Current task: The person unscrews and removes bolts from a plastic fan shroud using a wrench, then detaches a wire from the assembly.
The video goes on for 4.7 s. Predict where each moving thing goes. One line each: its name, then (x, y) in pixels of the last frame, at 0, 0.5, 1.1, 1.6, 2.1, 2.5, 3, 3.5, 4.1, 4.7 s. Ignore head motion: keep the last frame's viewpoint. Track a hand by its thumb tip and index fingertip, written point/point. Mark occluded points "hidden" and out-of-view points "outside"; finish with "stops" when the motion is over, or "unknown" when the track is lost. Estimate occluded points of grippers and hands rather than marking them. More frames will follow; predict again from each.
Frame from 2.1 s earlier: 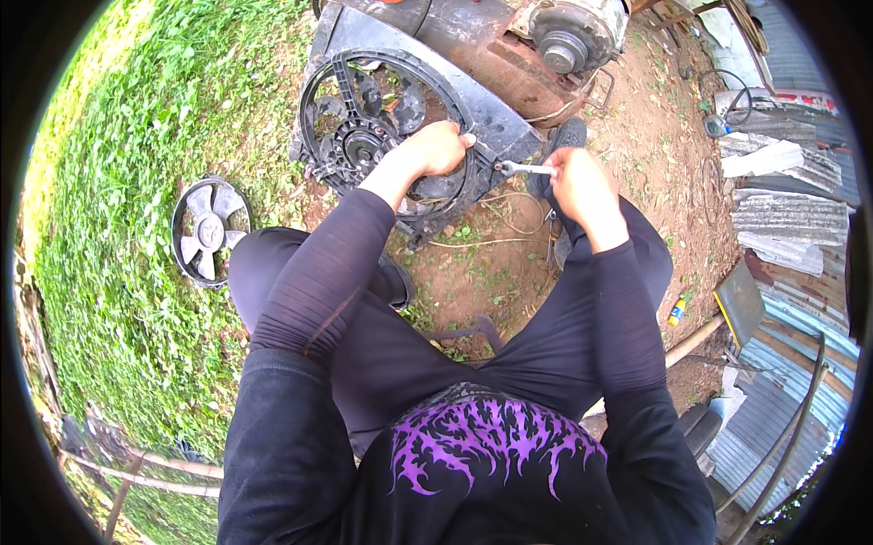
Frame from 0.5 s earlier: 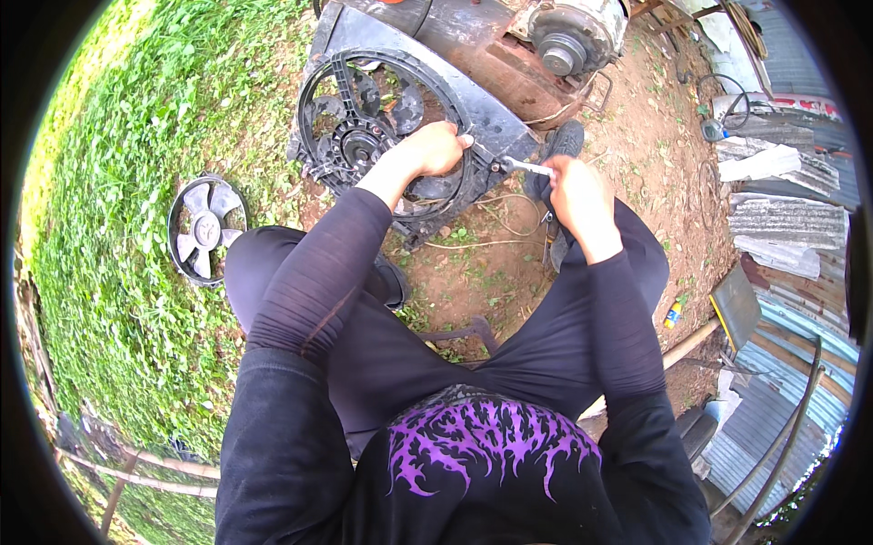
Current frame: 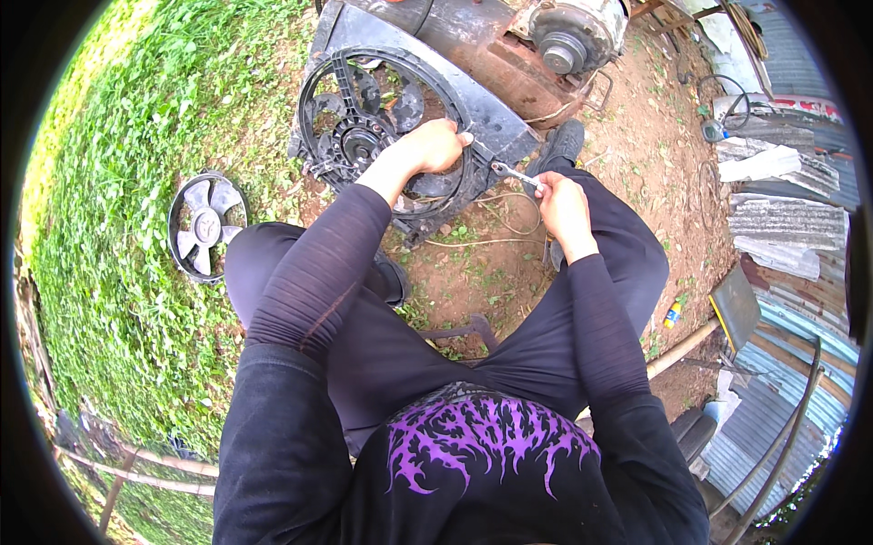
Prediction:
silver combination wrench: (522, 177) (523, 183) (523, 191) (520, 177) (521, 183) (522, 187) (514, 179) (517, 183) (516, 180) (519, 145)
right hand: (547, 186)/(543, 184) (510, 153)/(514, 153) (545, 205)/(544, 197) (541, 181)/(541, 179) (501, 138)/(507, 142) (537, 206)/(537, 201) (533, 195)/(532, 192) (533, 195)/(527, 195) (536, 190)/(532, 187) (540, 141)/(543, 141)

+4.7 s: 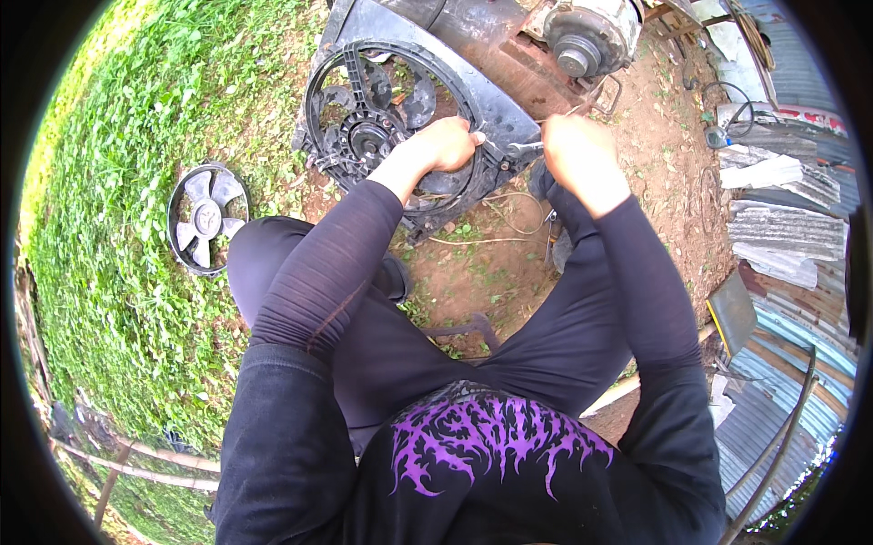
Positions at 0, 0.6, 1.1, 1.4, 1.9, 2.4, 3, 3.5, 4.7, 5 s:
silver combination wrench: (529, 146) (529, 177) (530, 166) (531, 159) (522, 175) (524, 175) (526, 175) (519, 182) (518, 151) (525, 187)
right hand: (551, 143)/(553, 143) (548, 190)/(543, 184) (501, 147)/(506, 152) (548, 156)/(548, 159) (542, 186)/(536, 179) (502, 139)/(504, 143) (545, 183)/(540, 178) (540, 191)/(533, 183) (531, 154)/(532, 153) (541, 199)/(539, 193)

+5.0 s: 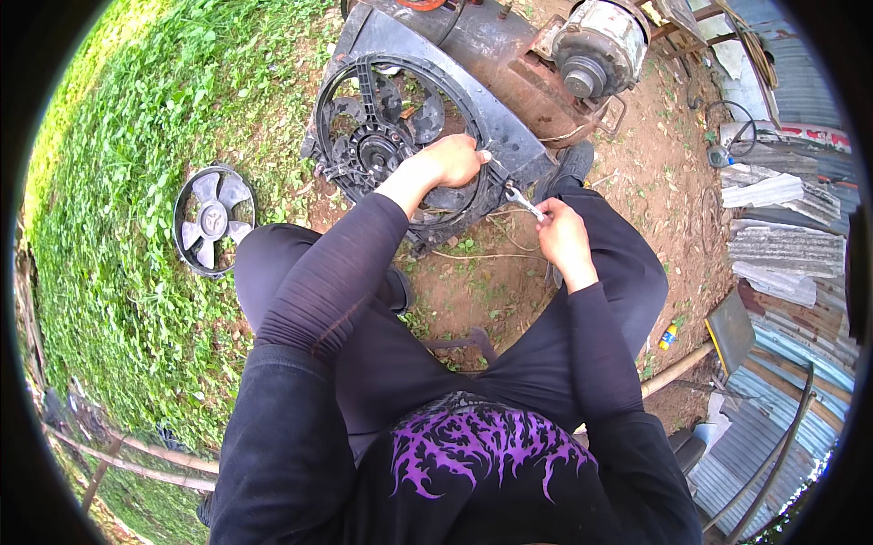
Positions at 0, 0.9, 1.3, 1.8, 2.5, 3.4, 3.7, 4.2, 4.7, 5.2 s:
silver combination wrench: (528, 204) (534, 197) (537, 193) (530, 196) (528, 187) (534, 190) (542, 192) (543, 191) (532, 167) (538, 183)
right hand: (543, 216)/(541, 210) (516, 167)/(519, 170) (557, 197)/(552, 195) (545, 205)/(542, 198) (547, 192)/(543, 191) (561, 189)/(564, 180) (563, 188)/(564, 184) (567, 189)/(568, 185) (531, 161)/(531, 157) (553, 176)/(548, 171)

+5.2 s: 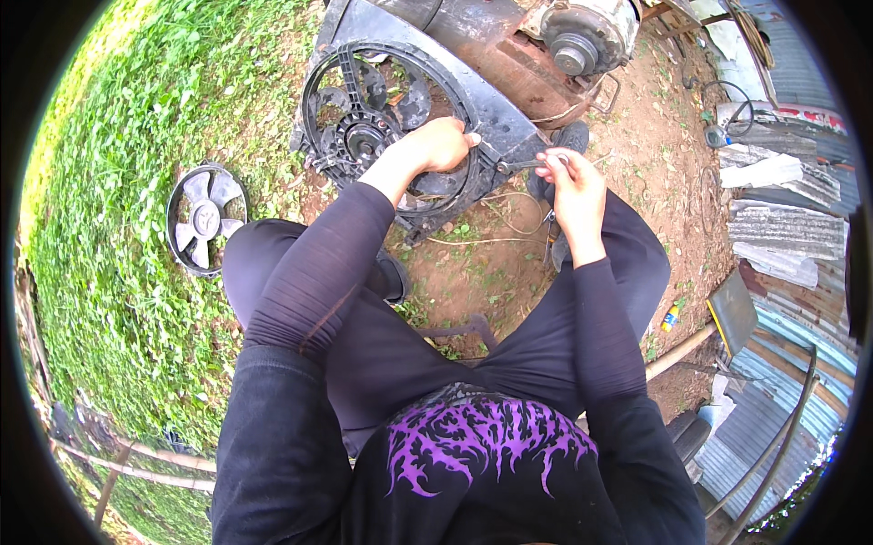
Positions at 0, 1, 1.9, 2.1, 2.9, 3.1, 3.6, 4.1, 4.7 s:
silver combination wrench: (531, 163) (462, 190) (536, 171) (537, 170) (531, 186) (532, 166) (543, 141) (536, 168) (534, 164)
right hand: (546, 156)/(540, 151) (477, 189)/(471, 183) (577, 176)/(568, 169) (575, 174)/(568, 168) (550, 194)/(553, 196) (549, 167)/(551, 164) (561, 139)/(557, 136) (561, 166)/(558, 163) (561, 158)/(553, 156)

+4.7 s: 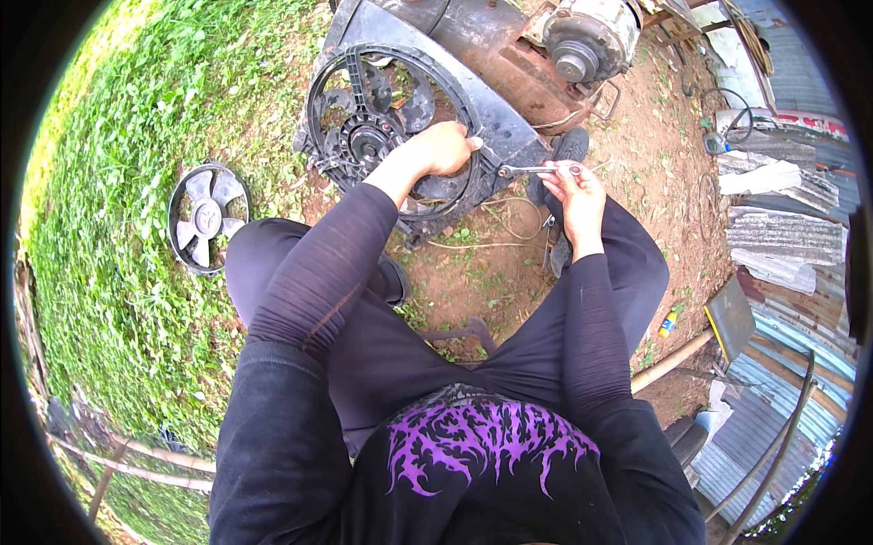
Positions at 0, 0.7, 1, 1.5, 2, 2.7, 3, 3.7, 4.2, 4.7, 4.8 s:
silver combination wrench: (536, 169) (538, 170) (518, 147) (537, 168) (535, 164) (473, 146) (489, 182) (485, 237) (476, 219) (467, 228) (466, 225)
left hand: (482, 142)/(460, 144) (482, 142)/(460, 145) (482, 142)/(460, 144) (482, 144)/(460, 147) (482, 143)/(460, 145) (474, 146)/(458, 149) (479, 145)/(460, 149) (478, 142)/(456, 151) (476, 147)/(456, 155) (468, 157)/(445, 162) (467, 157)/(445, 164)
right hand: (562, 164)/(555, 161) (563, 165)/(558, 161) (519, 141)/(515, 136) (559, 158)/(553, 156) (556, 157)/(550, 156) (485, 149)/(480, 145) (498, 185)/(486, 182) (503, 180)/(493, 188) (497, 168)/(501, 182) (495, 176)/(484, 184) (493, 177)/(484, 185)

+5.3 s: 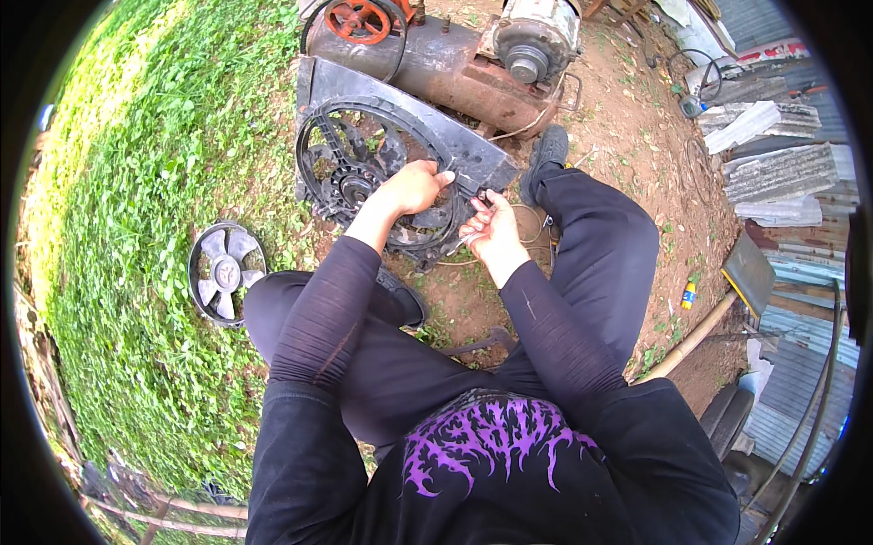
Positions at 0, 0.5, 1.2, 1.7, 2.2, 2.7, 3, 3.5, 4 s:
silver combination wrench: (464, 241) (470, 239) (473, 238) (478, 245) (511, 191) (503, 195) (505, 197) stops

